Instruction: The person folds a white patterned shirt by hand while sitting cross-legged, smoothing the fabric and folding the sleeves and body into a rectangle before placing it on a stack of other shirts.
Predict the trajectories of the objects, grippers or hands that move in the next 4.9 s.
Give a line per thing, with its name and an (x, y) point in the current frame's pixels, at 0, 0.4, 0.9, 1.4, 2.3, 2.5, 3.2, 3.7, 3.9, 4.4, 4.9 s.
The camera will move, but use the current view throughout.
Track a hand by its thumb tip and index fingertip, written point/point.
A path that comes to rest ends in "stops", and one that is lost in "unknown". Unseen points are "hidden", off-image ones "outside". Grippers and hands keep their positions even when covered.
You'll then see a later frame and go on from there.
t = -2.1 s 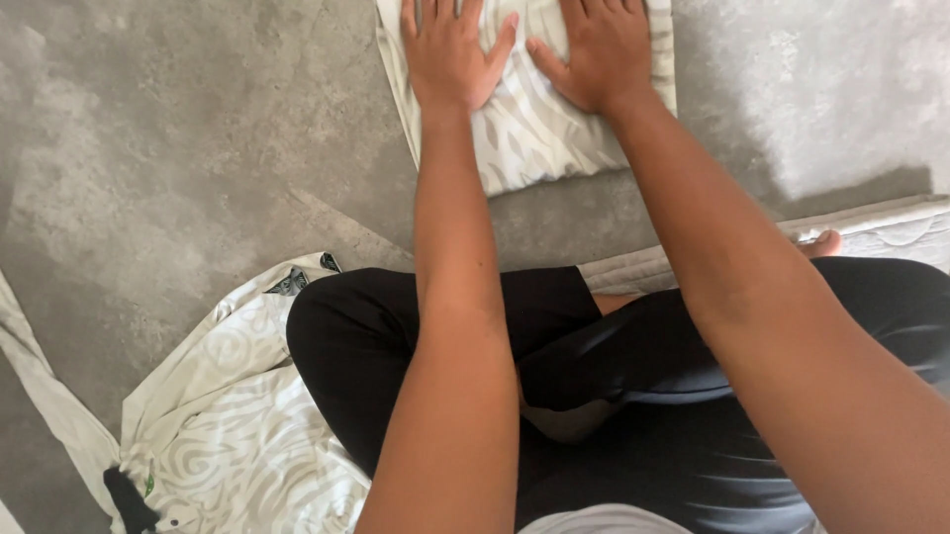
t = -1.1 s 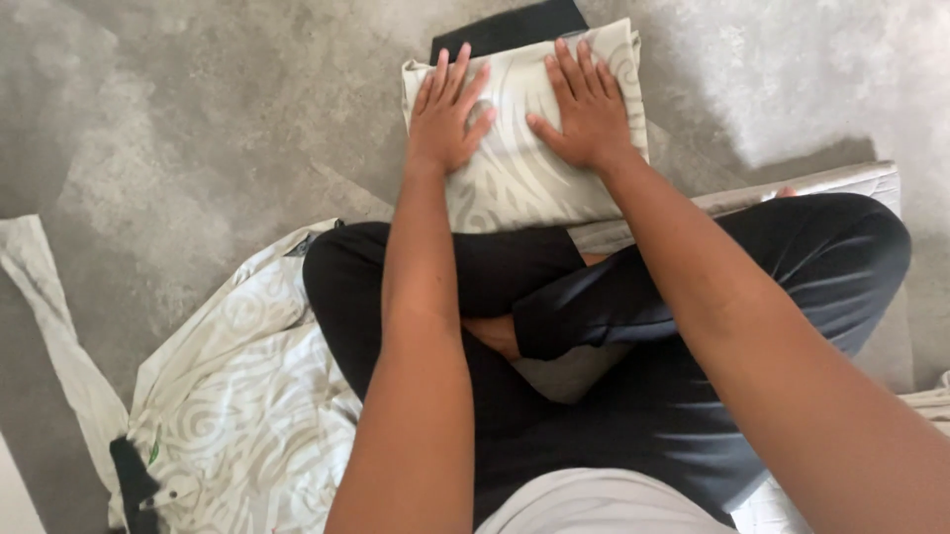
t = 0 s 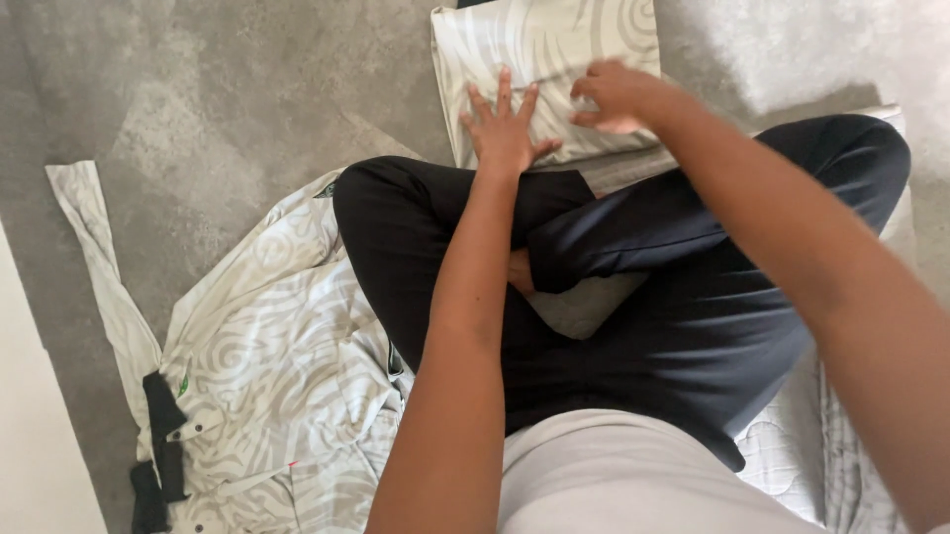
white patterned polo shirt with dark collar: (546, 77) (548, 78) (546, 76) (545, 74) (550, 45) (550, 41) (555, 29) (544, 43) (547, 43) (561, 50) (550, 38)
left hand: (559, 141)/(532, 84) (551, 156)/(540, 158) (460, 142)/(440, 144) (465, 138)/(451, 137) (463, 66)/(445, 83) (437, 42)/(436, 63) (440, 2)/(453, 8) (461, 14)/(448, 33) outside/(466, 44) (466, 25)/(464, 13) outside/(467, 12)
right hand: (569, 119)/(577, 102) (565, 136)/(572, 157) (633, 108)/(649, 113) (542, 154)/(553, 133) (511, 106)/(517, 93) (542, 77)/(539, 65) (526, 71)/(540, 34) (459, 103)/(483, 39) (455, 72)/(482, 22) (502, 32)/(504, 23) (479, 42)/(484, 23)

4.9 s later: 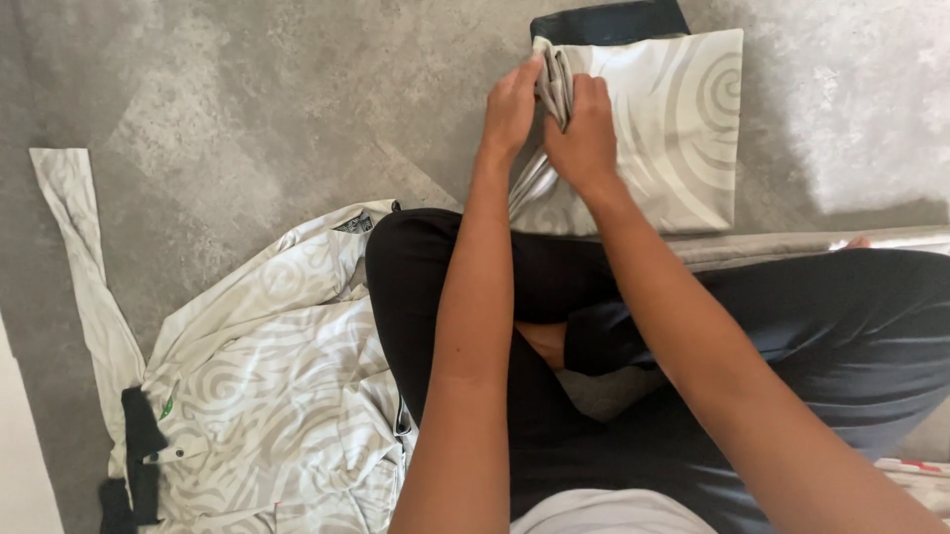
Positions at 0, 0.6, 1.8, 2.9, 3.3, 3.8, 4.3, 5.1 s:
white patterned polo shirt with dark collar: (635, 131) (624, 124) (590, 129) (612, 102) (612, 102) (611, 108) stops
left hand: (531, 53)/(547, 86) (513, 37)/(517, 98) (417, 67)/(463, 53) (520, 65)/(518, 77) (521, 87)/(489, 74) (539, 75)/(504, 29) (553, 82)/(547, 51) (572, 85)/(564, 43)
right hand: (553, 117)/(563, 99) (532, 82)/(563, 77) (611, 95)/(578, 86) (692, 94)/(695, 92) (713, 91)/(718, 95) (673, 49)/(694, 15) (584, 115)/(574, 79) (578, 119)/(582, 72)

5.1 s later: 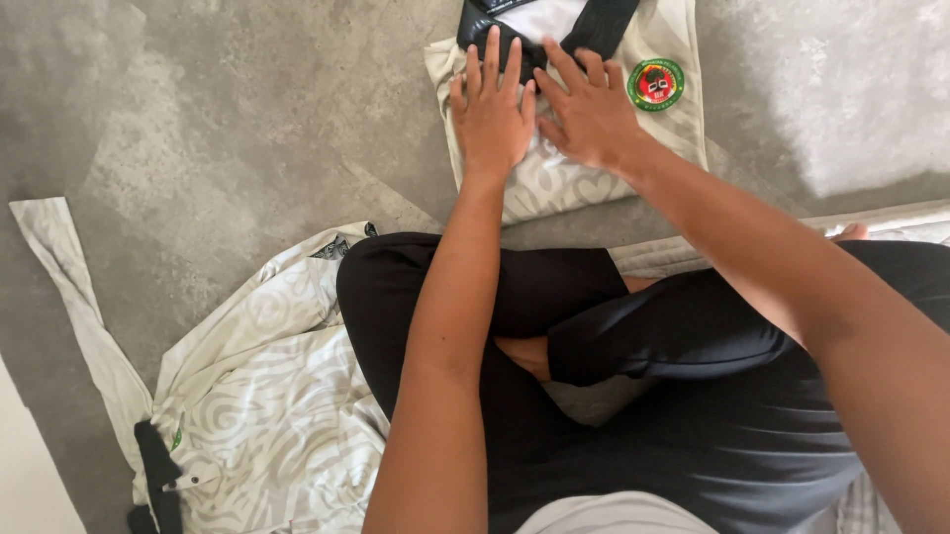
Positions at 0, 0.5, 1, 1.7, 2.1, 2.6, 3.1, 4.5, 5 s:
left hand: (531, 83)/(517, 39) (521, 74)/(505, 31) (521, 70)/(495, 25) (526, 69)/(500, 23) (525, 67)/(498, 20) (525, 66)/(502, 19) (516, 65)/(494, 17) (487, 175)/(444, 168) (480, 153)/(442, 154)
right hand: (540, 120)/(539, 70) (532, 123)/(533, 70) (535, 120)/(539, 70) (537, 127)/(539, 68) (535, 132)/(544, 75) (564, 79)/(582, 10) (587, 71)/(598, 12) (639, 173)/(677, 142) (647, 151)/(699, 121)

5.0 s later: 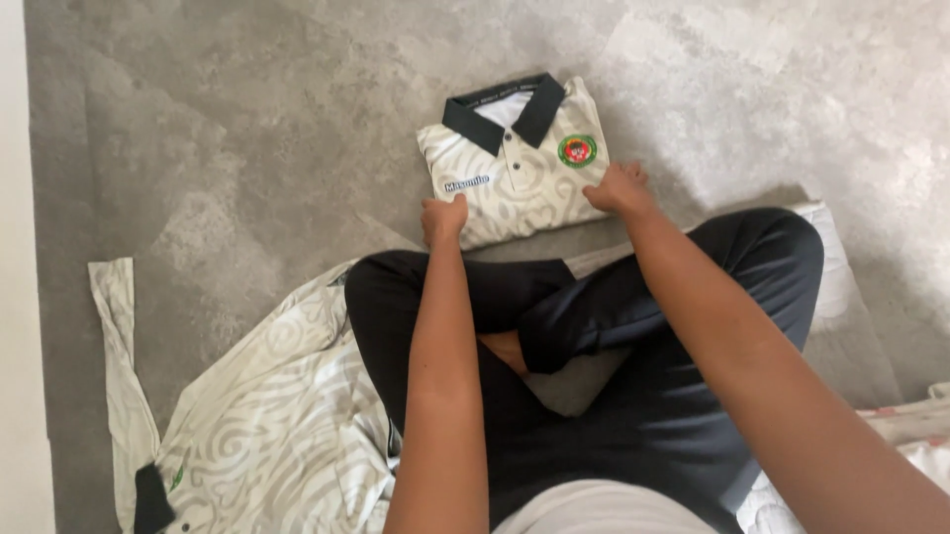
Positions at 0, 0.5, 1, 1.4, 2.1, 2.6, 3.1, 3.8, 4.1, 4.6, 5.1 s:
white patterned polo shirt with dark collar: (518, 166) (519, 164) (528, 176) (529, 176) (529, 170) (526, 173) (528, 171) (750, 113) (701, 126) (607, 144) (598, 123)
left hand: (461, 200)/(434, 207) (451, 187)/(429, 195) (462, 184)/(447, 196) (457, 159)/(443, 178) (468, 154)/(449, 124) (474, 163)/(469, 142) (478, 173)/(477, 130) (663, 101)/(722, 30) (634, 95)/(685, 33) (540, 117)/(556, 55) (518, 129)/(497, 134)
right hand: (581, 187)/(616, 168) (586, 161)/(617, 158) (589, 160)/(627, 165) (595, 124)/(623, 138) (574, 126)/(579, 96) (558, 141)/(562, 117) (569, 147)/(564, 114) unknown

